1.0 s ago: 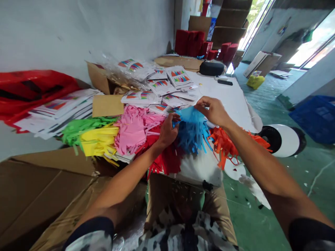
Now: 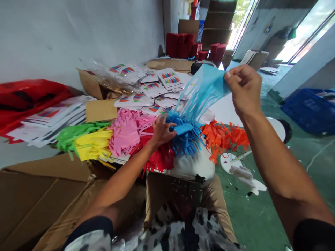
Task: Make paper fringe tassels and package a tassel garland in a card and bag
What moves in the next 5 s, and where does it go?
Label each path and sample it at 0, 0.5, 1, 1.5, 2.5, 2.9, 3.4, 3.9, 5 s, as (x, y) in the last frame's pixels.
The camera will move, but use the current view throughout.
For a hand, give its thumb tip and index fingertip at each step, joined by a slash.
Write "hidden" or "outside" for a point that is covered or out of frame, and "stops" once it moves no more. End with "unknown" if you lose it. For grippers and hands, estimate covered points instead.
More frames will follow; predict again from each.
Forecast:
blue fringed tissue paper tassel: (207, 87) (214, 135) (227, 178) (229, 165) (203, 172) (202, 169) stops
left hand: (174, 129)/(175, 124) (216, 129)/(208, 125) (226, 173)/(221, 166) (216, 188)/(217, 194) (193, 182)/(200, 178) (192, 167)/(189, 168) (190, 163)/(187, 164) (191, 163)/(188, 164) (200, 186)/(205, 174)
right hand: (223, 74)/(225, 81) (240, 133)/(234, 131) (237, 163)/(230, 159) (235, 146)/(236, 146) (217, 186)/(213, 183) (214, 172)/(216, 177) (212, 168)/(215, 172) (232, 169)/(237, 175) (207, 181)/(204, 169)

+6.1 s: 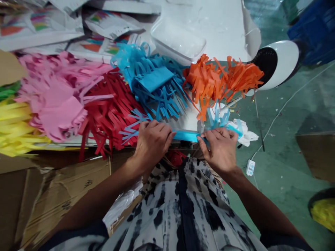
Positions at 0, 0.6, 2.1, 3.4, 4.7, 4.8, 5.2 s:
blue fringed tissue paper tassel: (186, 136) (189, 135) (187, 133) (189, 131) (192, 148) (193, 149) (187, 166)
left hand: (175, 134)/(170, 137) (179, 134)/(183, 132) (177, 131)/(171, 130) (182, 133)/(178, 131) (187, 155)/(192, 145) (191, 154)/(194, 145) (200, 153)/(194, 150)
right hand: (200, 137)/(201, 139) (197, 136)/(198, 133) (199, 133)/(201, 134) (198, 133)/(198, 132) (201, 150)/(195, 150) (206, 150)/(198, 151) (202, 143)/(200, 145)

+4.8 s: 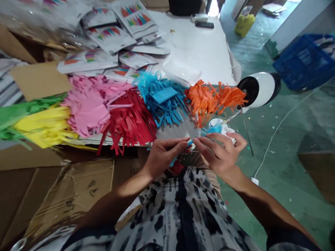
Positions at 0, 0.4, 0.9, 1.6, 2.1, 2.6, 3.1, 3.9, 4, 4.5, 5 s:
blue fringed tissue paper tassel: (189, 143) (184, 152) (182, 143) (176, 135) (172, 134) (177, 129) (183, 132) (188, 135) (188, 136) (189, 137) (191, 140)
left hand: (188, 146)/(191, 142) (193, 141)/(190, 141) (190, 128)/(184, 130) (180, 117)/(178, 120) (176, 112)/(173, 115) (191, 125)/(189, 126) (199, 130)/(198, 131) (203, 136)/(201, 134) (204, 137)/(200, 131) (202, 135)/(198, 133) (203, 138)/(202, 133)
right hand: (199, 145)/(193, 144) (195, 135)/(194, 136) (184, 123)/(185, 127) (187, 78)/(186, 80) (188, 78)/(186, 79) (198, 120)/(196, 121) (203, 128)/(202, 128) (206, 135)/(208, 134) (208, 133)/(210, 133) (209, 135)/(211, 132) (209, 139)/(212, 136)

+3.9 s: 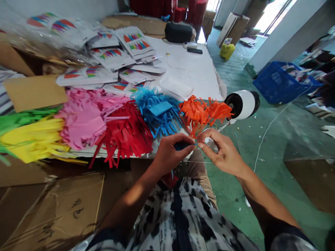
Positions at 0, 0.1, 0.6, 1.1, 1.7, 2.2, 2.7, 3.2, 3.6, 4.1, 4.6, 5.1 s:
blue fringed tissue paper tassel: (183, 146) (184, 147) (185, 148) (186, 150) (187, 153) (185, 151) (187, 150) (189, 142) (213, 87) (195, 107) stops
blue fringed tissue paper sheet: (160, 109) (160, 109) (160, 109) (160, 109) (160, 109) (160, 109) (160, 109) (160, 109) (160, 109) (160, 109) (159, 108) (153, 91)
left hand: (197, 147)/(195, 145) (198, 148)/(194, 142) (196, 146)/(192, 144) (197, 149)/(195, 144) (197, 152)/(196, 154) (195, 150)/(192, 151) (198, 148)/(194, 146) (194, 143)/(193, 151) (175, 133)/(176, 129) (158, 117)/(157, 114) (157, 107)/(158, 106) (144, 74)/(139, 75)
right hand: (199, 146)/(201, 145) (201, 144)/(203, 144) (202, 145)/(204, 143) (202, 149)/(204, 147) (201, 151)/(203, 151) (203, 149)/(206, 148) (203, 147)/(204, 147) (199, 139)/(198, 139) (228, 99)/(226, 90) (190, 123)/(187, 120) (167, 107)/(163, 103) (157, 72)/(155, 73)

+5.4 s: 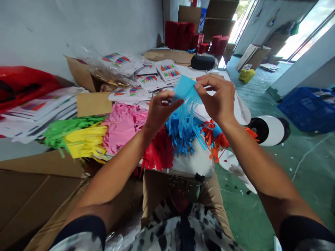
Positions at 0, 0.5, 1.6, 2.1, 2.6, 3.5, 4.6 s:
blue fringed tissue paper sheet: (187, 94) (214, 161) (204, 169) (203, 168) (201, 168) (211, 172) (196, 159)
left hand: (186, 99)/(179, 101) (204, 144)/(194, 143) (207, 151)/(198, 153) (208, 149)/(198, 154) (206, 152)/(195, 156) (198, 171)/(206, 163) (178, 166)/(185, 144)
right hand: (197, 85)/(194, 88) (227, 151)/(207, 136) (224, 162)/(215, 147) (216, 160)/(210, 149) (214, 161)/(211, 153) (217, 151)/(218, 153) (213, 174)/(206, 174)

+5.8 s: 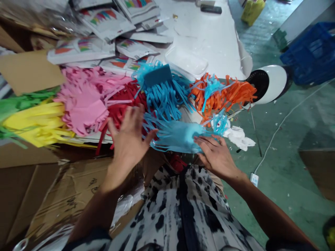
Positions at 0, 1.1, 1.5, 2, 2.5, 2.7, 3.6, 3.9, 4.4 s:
blue fringed tissue paper sheet: (184, 136) (188, 135) (188, 135) (192, 135) (186, 136) (191, 141) (188, 140) (190, 138) (185, 139)
left hand: (154, 131)/(140, 107) (178, 131)/(174, 132) (178, 130)/(172, 131) (191, 151)/(195, 140) (171, 148)/(173, 143) (178, 154)/(184, 148) (178, 139)/(174, 141) (181, 139)/(186, 135) (163, 145)/(167, 143)
right hand: (199, 151)/(193, 141) (199, 132)/(201, 132) (199, 131)/(202, 131) (203, 132)/(205, 124) (200, 151)/(196, 145) (200, 151)/(196, 147) (198, 137)/(203, 141) (198, 137)/(200, 136) (208, 149)/(200, 143)

